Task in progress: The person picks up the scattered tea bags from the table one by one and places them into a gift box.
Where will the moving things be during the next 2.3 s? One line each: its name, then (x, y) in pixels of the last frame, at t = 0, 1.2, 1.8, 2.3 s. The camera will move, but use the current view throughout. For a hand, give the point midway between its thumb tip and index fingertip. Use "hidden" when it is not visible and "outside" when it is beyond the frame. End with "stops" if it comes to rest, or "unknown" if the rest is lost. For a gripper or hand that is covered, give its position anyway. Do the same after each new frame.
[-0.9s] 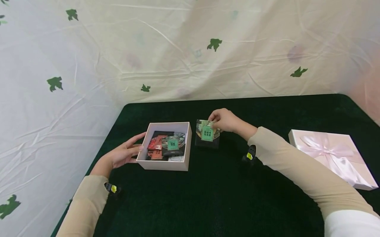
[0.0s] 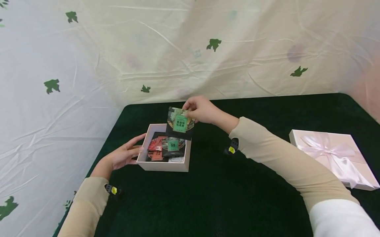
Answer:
green and black tea bag: (180, 124) (171, 147) (175, 149) (175, 149)
right hand: (184, 113) (172, 137) (174, 136) (175, 133)

